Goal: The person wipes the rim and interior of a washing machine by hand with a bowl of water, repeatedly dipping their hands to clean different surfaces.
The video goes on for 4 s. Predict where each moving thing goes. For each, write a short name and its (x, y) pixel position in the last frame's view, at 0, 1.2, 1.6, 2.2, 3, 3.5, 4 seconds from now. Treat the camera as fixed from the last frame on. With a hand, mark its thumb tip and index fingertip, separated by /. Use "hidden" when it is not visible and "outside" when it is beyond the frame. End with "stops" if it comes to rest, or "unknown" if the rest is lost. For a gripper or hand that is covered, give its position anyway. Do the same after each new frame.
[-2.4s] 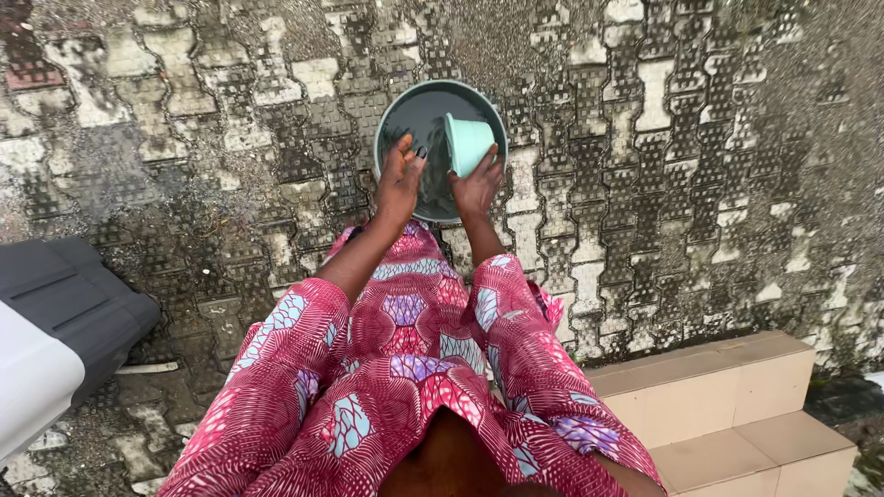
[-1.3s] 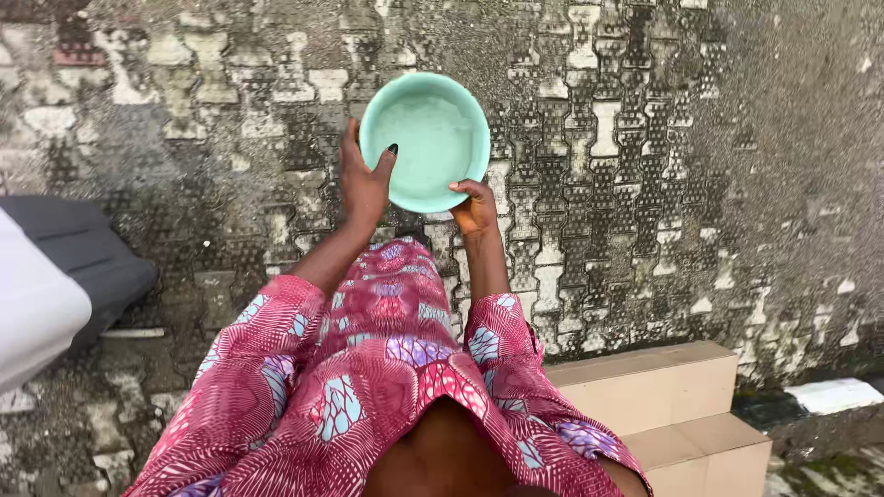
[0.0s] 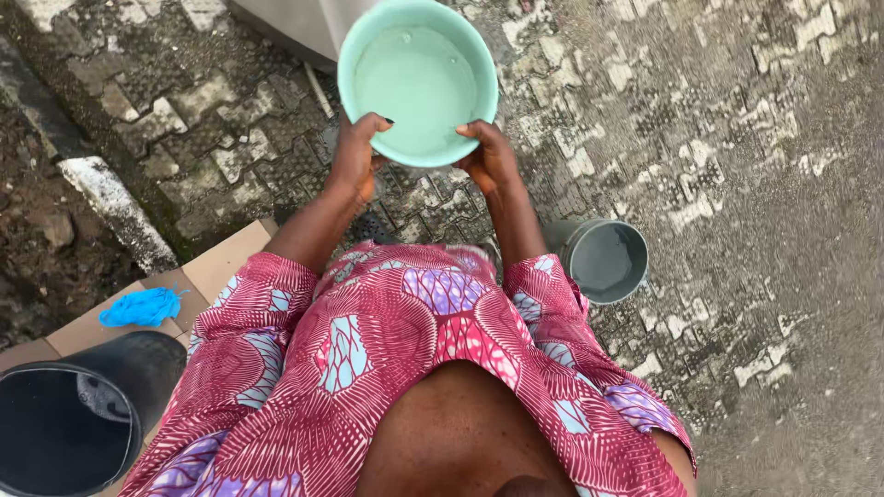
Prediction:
mint green plastic bowl: (417, 83) outside outside outside outside outside outside
left hand: (383, 126)/(374, 98) outside outside outside outside outside outside
right hand: (466, 128)/(456, 116) outside outside outside outside outside unknown

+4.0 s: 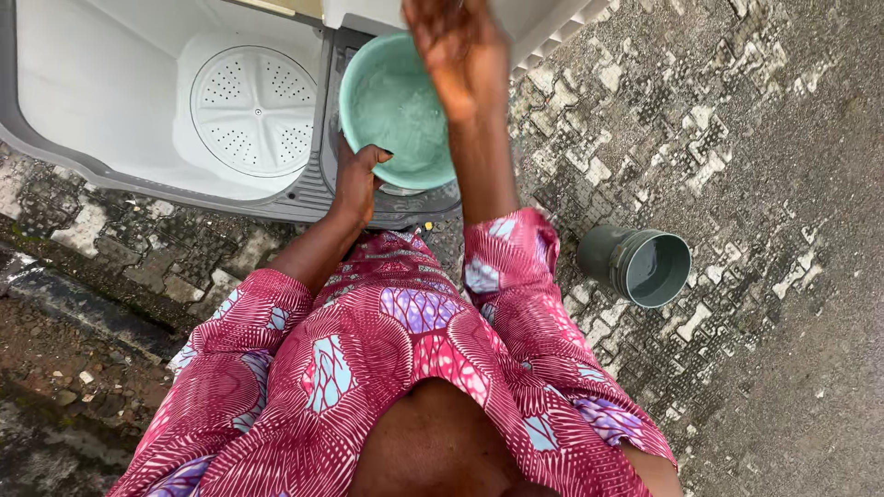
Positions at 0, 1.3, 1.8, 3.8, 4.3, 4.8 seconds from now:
mint green plastic bowl: (406, 112) (418, 111) (382, 119) (423, 123) (446, 128) (459, 138)
left hand: (384, 154)/(361, 122) (388, 153)/(369, 122) (358, 164)/(330, 129) (394, 164)/(371, 125) (412, 166)/(393, 127) (419, 171)/(402, 130)

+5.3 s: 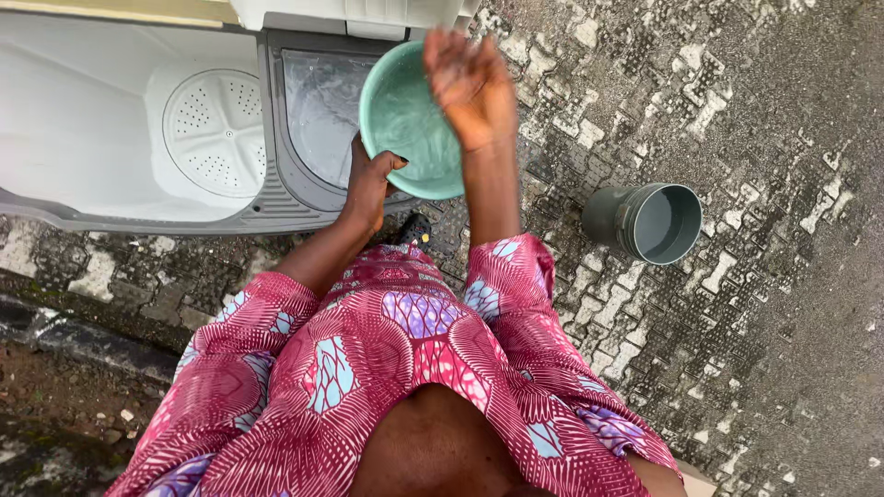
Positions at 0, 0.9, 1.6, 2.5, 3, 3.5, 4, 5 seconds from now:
mint green plastic bowl: (425, 120) (420, 117) (422, 119) (395, 127) (349, 122) (310, 129) (265, 116) (270, 110)
left hand: (396, 162)/(376, 127) (389, 159)/(365, 126) (392, 164)/(366, 125) (368, 168)/(346, 139) (327, 175)/(304, 142) (284, 182)/(258, 148) (235, 168)/(203, 134) (229, 154)/(213, 120)
right hand: (492, 42)/(476, 42) (506, 20)/(484, 20) unknown

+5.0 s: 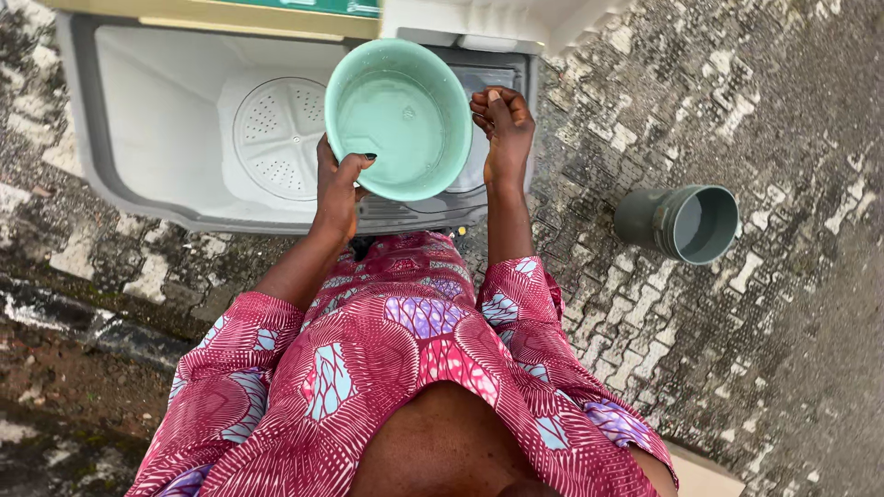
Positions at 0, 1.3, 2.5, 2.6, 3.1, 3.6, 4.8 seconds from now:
mint green plastic bowl: (398, 120) (459, 95) (445, 231) (443, 245) (461, 284) (466, 272) (375, 156)
yellow washing machine lid: (497, 19) outside (489, 119) (487, 136) (469, 170) (469, 174) (487, 145)
left hand: (366, 160)/(339, 129) (423, 137)/(419, 124) (405, 267)/(395, 225) (401, 279)/(395, 235) (419, 310)/(414, 267) (431, 307)/(415, 266) (350, 202)/(323, 174)
right hand: (495, 94)/(488, 91) (586, 30)/outside (620, 130)/(579, 99) (609, 146)/(571, 119) (553, 174)/(534, 164) (511, 198)/(508, 192) (443, 156)/(436, 136)

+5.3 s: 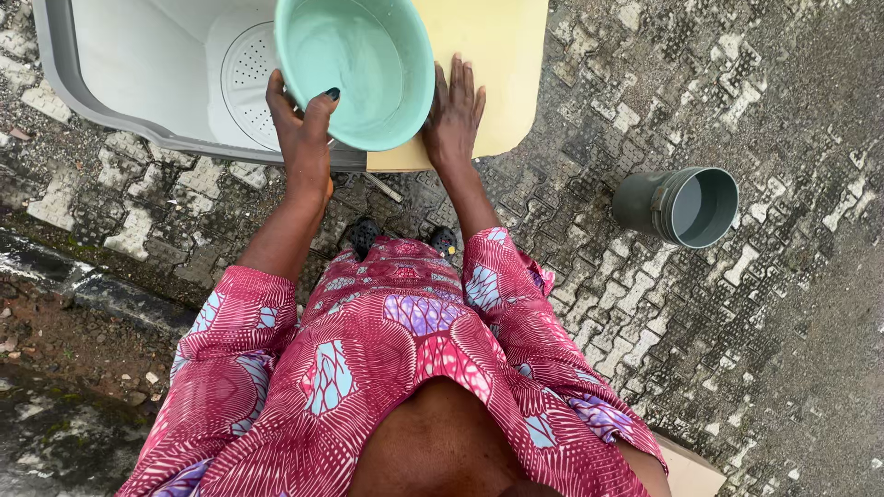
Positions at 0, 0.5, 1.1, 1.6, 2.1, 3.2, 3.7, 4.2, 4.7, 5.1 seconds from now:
mint green plastic bowl: (354, 65) (378, 46) outside outside outside (364, 71) (527, 145) (687, 244) (791, 291) (835, 277)
left hand: (329, 101)/(277, 73) (363, 74)/(294, 38) outside outside (441, 4)/outside (320, 115)/(316, 90) (419, 165)/(434, 150) (656, 242)/(648, 223) (749, 251)/(726, 237) (840, 230)/(797, 217)
right hand: (413, 113)/(433, 69) (413, 104)/(425, 63) outside outside outside (436, 78)/(414, 71) (568, 194)/(555, 167) (721, 293)/(700, 266) (799, 332)/(781, 316) (836, 305)/(831, 313)

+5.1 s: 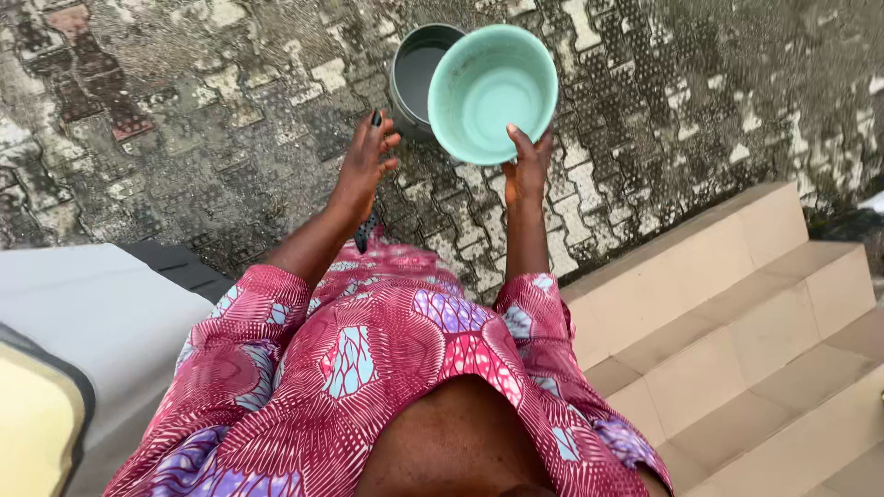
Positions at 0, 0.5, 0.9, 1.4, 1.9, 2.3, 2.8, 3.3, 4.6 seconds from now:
mint green plastic bowl: (492, 94) (475, 56) (467, 66) (455, 77) (440, 89) (431, 75) (363, 101) (287, 226) outside
left hand: (373, 120)/(376, 113) (416, 59)/(410, 61) (429, 53)/(415, 52) (412, 48)/(400, 47) (409, 57)/(397, 50) (412, 47)/(394, 31) (336, 100)/(299, 84) (274, 284)/(227, 301) outside
right hand: (509, 128)/(545, 111) (485, 75)/(521, 68) (467, 77)/(504, 62) (447, 101)/(478, 77) (454, 106)/(457, 107) (458, 105)/(455, 97) (414, 114)/(403, 102) (336, 201)/(313, 189) outside

